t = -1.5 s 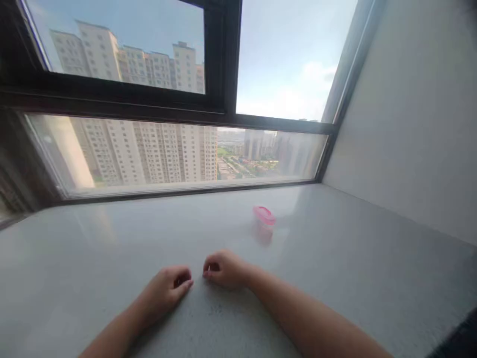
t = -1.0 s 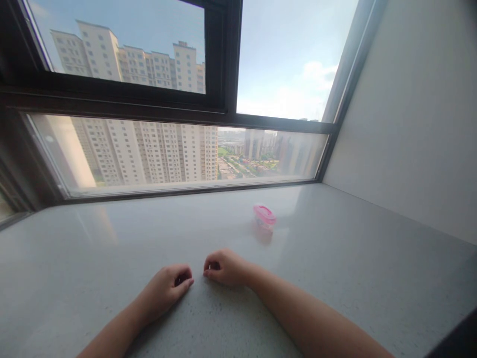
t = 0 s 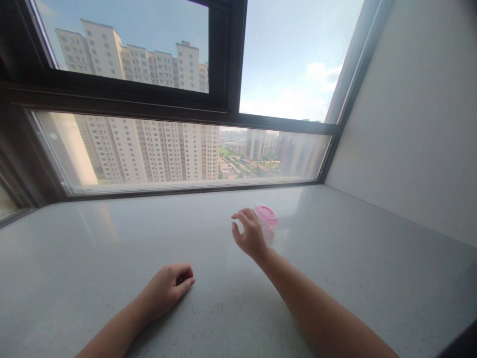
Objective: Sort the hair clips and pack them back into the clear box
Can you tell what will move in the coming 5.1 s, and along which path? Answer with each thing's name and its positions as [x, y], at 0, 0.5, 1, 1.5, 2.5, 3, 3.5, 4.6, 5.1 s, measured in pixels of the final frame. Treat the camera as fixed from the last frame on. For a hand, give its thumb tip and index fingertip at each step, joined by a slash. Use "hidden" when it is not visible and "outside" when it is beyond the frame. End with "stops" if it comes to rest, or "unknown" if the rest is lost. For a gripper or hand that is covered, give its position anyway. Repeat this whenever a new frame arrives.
clear plastic box with pink handle: [267, 222] [263, 218] [209, 250] [198, 258] [199, 259] [203, 261] [201, 266] [205, 268] [212, 274]
pink oval tray: [267, 216] [262, 213] [209, 243] [198, 253] [200, 253] [202, 256] [201, 261] [205, 263] [211, 265]
left hand: [193, 281]/[189, 287] [193, 280]/[189, 287] [200, 268]/[197, 279] [203, 262]/[203, 275] [201, 261]/[196, 277] [204, 271]/[190, 284] [200, 274]/[194, 248] [199, 276]/[188, 235] [202, 282]/[197, 241]
right hand: [237, 226]/[233, 221] [261, 221]/[264, 208] [214, 265]/[207, 236] [205, 274]/[196, 246] [205, 272]/[197, 245] [212, 273]/[199, 247] [211, 281]/[196, 253] [218, 248]/[218, 232] [227, 235]/[230, 249]

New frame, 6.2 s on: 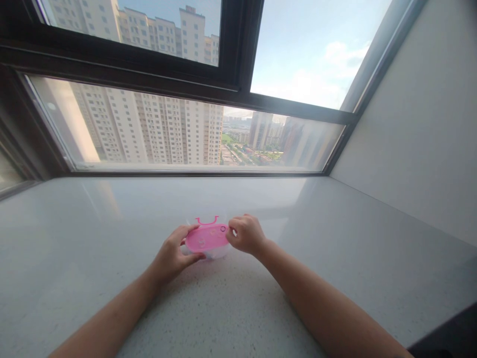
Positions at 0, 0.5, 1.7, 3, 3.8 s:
clear plastic box with pink handle: [208, 246] [208, 248] [176, 217] [211, 214] [177, 217]
pink oval tray: [207, 238] [211, 232] [208, 235] [191, 249] [173, 259]
bunch of hair clips: hidden [205, 250] [179, 221] [210, 217] [181, 220]
left hand: [205, 252]/[200, 227] [204, 253]/[199, 225] [177, 225]/[165, 213] [196, 244]/[192, 239] [172, 222]/[158, 216]
right hand: [230, 230]/[234, 235] [230, 222]/[230, 223] [221, 224]/[221, 223] [220, 211]/[220, 205] [189, 222]/[192, 202]

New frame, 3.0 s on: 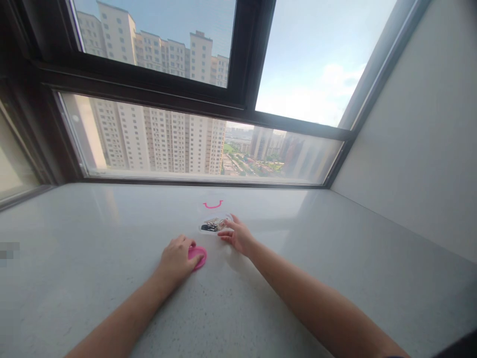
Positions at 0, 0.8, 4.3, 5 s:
clear plastic box with pink handle: [215, 223] [183, 225] [177, 215] [182, 223]
pink oval tray: [195, 258] [178, 267] stops
bunch of hair clips: [214, 226] [187, 228] [177, 247] [177, 247]
left hand: [200, 253]/[196, 247] [178, 230]/[164, 223] [181, 229]/[164, 207] [182, 230]/[167, 212]
right hand: [224, 221]/[224, 214] [194, 230]/[197, 211] [191, 224]/[198, 207] [191, 227]/[199, 206]

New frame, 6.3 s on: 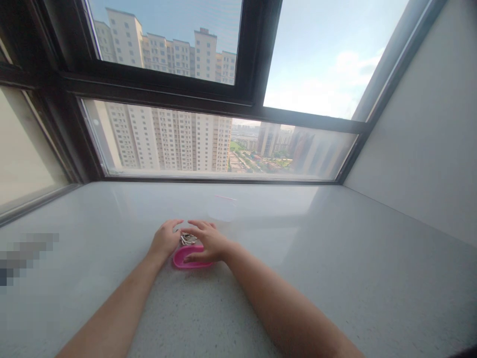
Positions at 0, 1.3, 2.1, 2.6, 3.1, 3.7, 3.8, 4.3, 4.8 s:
clear plastic box with pink handle: [222, 209] [223, 208] [205, 203] stops
pink oval tray: [193, 258] [190, 249] [176, 244] stops
left hand: [180, 228]/[183, 221] [219, 254]/[229, 248] [197, 248]/[211, 239] [202, 241]/[207, 238] [202, 240]/[202, 243] [202, 241]/[204, 238] [202, 241]/[204, 237] [204, 241]/[205, 242] [225, 269]/[211, 277]
right hand: [186, 263]/[181, 231] [228, 223]/[234, 211] [223, 220]/[224, 216] [248, 227]/[250, 233] [246, 232]/[246, 235] stops

